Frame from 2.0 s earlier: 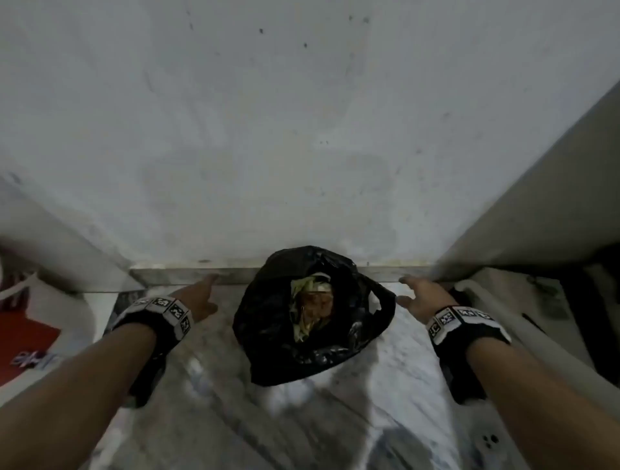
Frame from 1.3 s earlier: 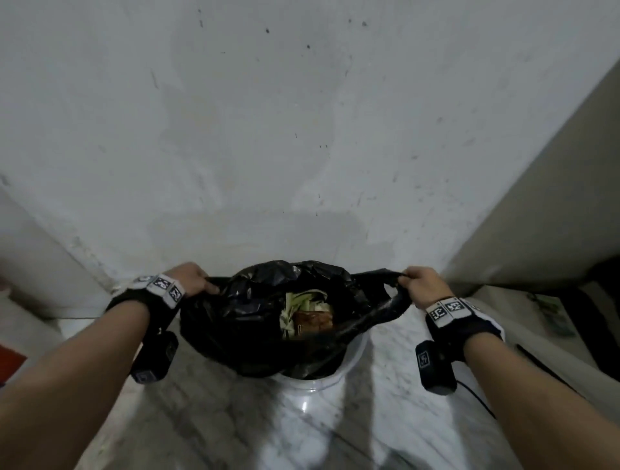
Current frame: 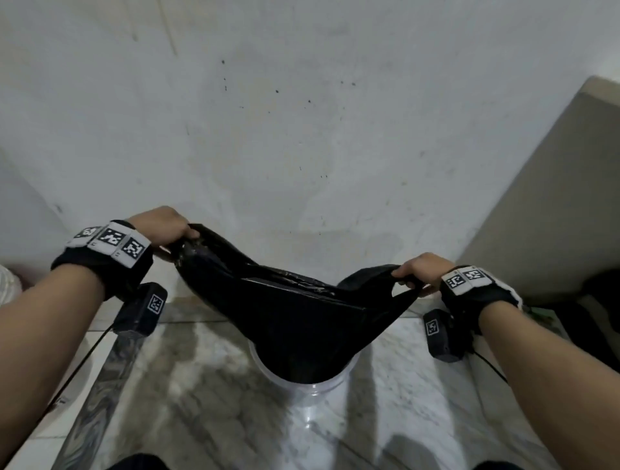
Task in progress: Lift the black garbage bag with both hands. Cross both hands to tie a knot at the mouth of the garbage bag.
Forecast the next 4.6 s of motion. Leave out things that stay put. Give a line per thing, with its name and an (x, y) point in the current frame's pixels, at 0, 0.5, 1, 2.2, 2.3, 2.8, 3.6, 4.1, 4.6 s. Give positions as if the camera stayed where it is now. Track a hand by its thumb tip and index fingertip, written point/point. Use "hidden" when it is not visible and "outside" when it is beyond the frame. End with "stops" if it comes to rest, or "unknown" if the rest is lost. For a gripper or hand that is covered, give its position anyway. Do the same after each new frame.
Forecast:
left hand: (198, 236)/(194, 242) (197, 244)/(185, 253) (300, 253)/(308, 234) (317, 247)/(320, 240) (321, 252)/(326, 245) (332, 265)/(323, 256) (327, 265)/(317, 256) (318, 286)/(312, 283) (317, 259)/(312, 263)
right hand: (392, 275)/(399, 282) (397, 287)/(408, 287) (356, 253)/(359, 252) (337, 253)/(335, 241) (336, 258)/(332, 242) (338, 270)/(340, 250) (329, 249)/(331, 245) (315, 287)/(310, 274) (329, 272)/(326, 270)

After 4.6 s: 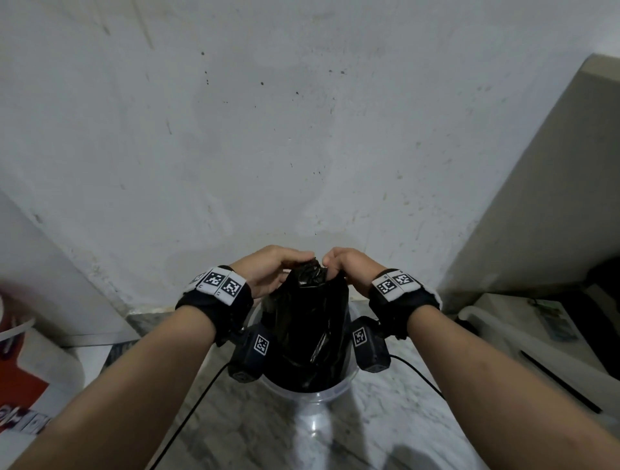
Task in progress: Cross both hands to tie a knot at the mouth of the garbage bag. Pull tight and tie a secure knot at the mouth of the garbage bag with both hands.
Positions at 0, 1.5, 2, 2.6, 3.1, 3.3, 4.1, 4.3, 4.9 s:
left hand: (313, 259)/(308, 263) (278, 267)/(280, 268) (265, 260)/(262, 260) (257, 276)/(262, 280) (264, 273)/(271, 276) (265, 276)/(273, 282) (290, 255)/(297, 256) (283, 253)/(291, 254) (316, 264)/(322, 261)
right hand: (327, 272)/(323, 270) (354, 257)/(360, 267) (368, 261)/(361, 255) (373, 281)/(371, 278) (350, 256)/(352, 258) (356, 256)/(344, 246) (345, 248)/(347, 239) (342, 250)/(348, 245) (327, 253)/(334, 255)

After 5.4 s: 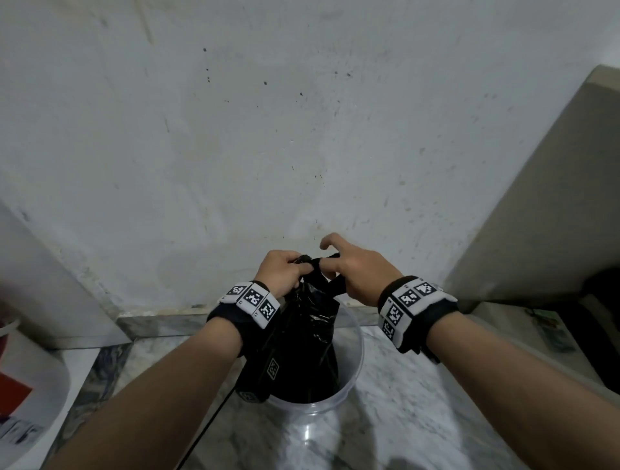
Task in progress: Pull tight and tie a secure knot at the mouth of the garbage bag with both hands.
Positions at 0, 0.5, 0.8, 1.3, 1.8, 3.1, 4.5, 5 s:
left hand: (311, 267)/(314, 267) (320, 274)/(320, 277) (281, 259)/(299, 265) (300, 286)/(310, 273) (310, 281)/(314, 271) (301, 277)/(308, 276) (269, 273)/(271, 281) (249, 278)/(244, 286)
right hand: (343, 271)/(326, 273) (332, 288)/(325, 286) (339, 299)/(349, 286) (316, 257)/(316, 300) (309, 273)/(307, 268) (310, 281)/(318, 281) (333, 274)/(334, 278) (341, 271)/(345, 276)

